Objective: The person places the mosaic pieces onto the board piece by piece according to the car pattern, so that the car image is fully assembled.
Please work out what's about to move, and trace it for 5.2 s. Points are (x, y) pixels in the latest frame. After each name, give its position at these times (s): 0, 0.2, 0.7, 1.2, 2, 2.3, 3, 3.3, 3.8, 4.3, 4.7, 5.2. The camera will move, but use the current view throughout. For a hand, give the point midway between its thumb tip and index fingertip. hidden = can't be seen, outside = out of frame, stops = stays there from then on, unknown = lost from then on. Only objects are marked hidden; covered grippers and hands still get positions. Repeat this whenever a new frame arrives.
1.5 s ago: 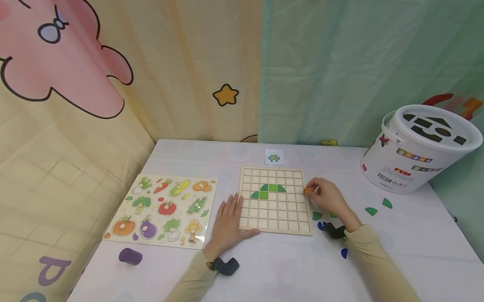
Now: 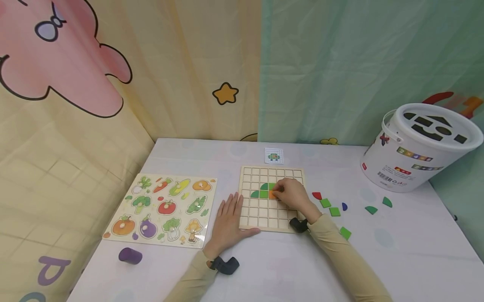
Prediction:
red quarter-circle tile: (317, 195) (317, 195) (317, 195) (317, 195) (315, 195) (315, 196) (317, 190) (317, 189) (316, 188) (315, 188) (304, 187) (282, 193)
right hand: (272, 194) (272, 194) (272, 196) (279, 199) (318, 194) (317, 196) (319, 190) (318, 192) (316, 190) (314, 190) (303, 189) (280, 196)

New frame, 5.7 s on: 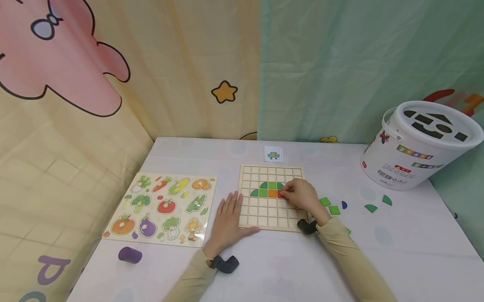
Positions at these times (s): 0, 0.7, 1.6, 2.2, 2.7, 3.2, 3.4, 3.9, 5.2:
dark green quarter-circle tile: (386, 200) (386, 200) (386, 198) (387, 198) (388, 199) (346, 193) (327, 193) (297, 195) (289, 194)
right hand: (280, 195) (295, 199) (386, 198) (390, 202) (391, 202) (347, 195) (327, 195) (297, 196) (290, 196)

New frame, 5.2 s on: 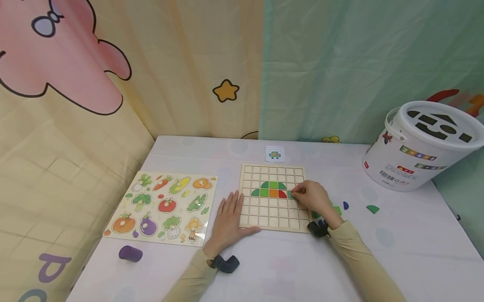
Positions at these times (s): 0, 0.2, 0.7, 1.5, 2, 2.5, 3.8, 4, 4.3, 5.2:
dark green quarter-circle tile: (317, 214) (317, 214) (317, 214) (317, 214) (318, 212) (318, 211) (257, 200) stops
right hand: (292, 196) (292, 196) (301, 197) (327, 208) (315, 214) (316, 214) (256, 201) (254, 201) (254, 200) (262, 205)

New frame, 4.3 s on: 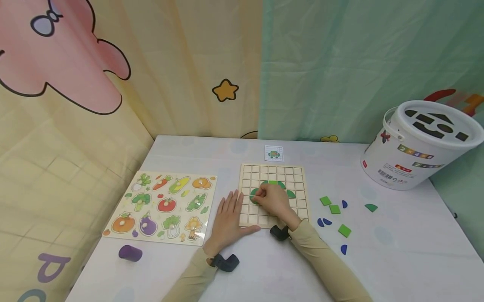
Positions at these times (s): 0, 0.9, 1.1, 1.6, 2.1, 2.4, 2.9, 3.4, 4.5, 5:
light green square tile: (325, 200) (325, 200) (325, 200) (325, 200) (324, 200) (321, 199) (316, 198) (289, 193) (263, 200) (263, 199)
right hand: (253, 199) (261, 204) (275, 202) (318, 197) (327, 205) (324, 203) (320, 199) (290, 194) (264, 199) (265, 201)

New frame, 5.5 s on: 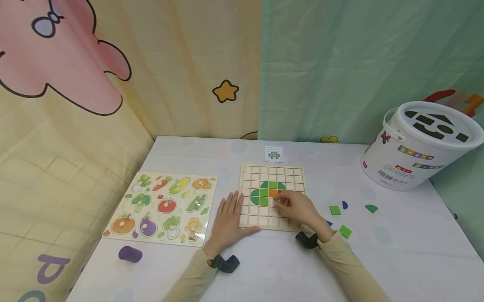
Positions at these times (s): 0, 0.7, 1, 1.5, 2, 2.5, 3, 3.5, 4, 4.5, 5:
light green square tile: (334, 210) (334, 210) (334, 209) (334, 209) (325, 203) (291, 205) (274, 204) stops
right hand: (273, 204) (329, 206) (334, 210) (333, 214) (323, 205) (291, 207) (275, 205) (273, 201) (272, 202) (275, 205) (306, 207)

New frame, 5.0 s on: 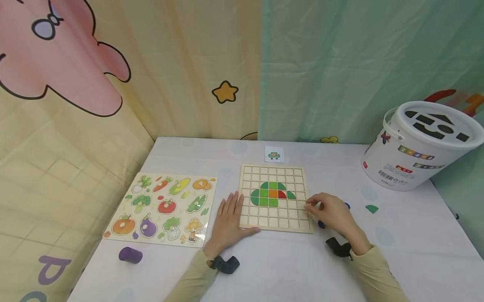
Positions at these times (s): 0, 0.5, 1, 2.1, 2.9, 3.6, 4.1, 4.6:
light green square tile: (345, 232) (345, 232) (344, 231) (343, 224) (314, 209) (286, 203) (282, 203) (282, 203)
right hand: (306, 207) (339, 223) (340, 228) (339, 228) (313, 212) (284, 203) stops

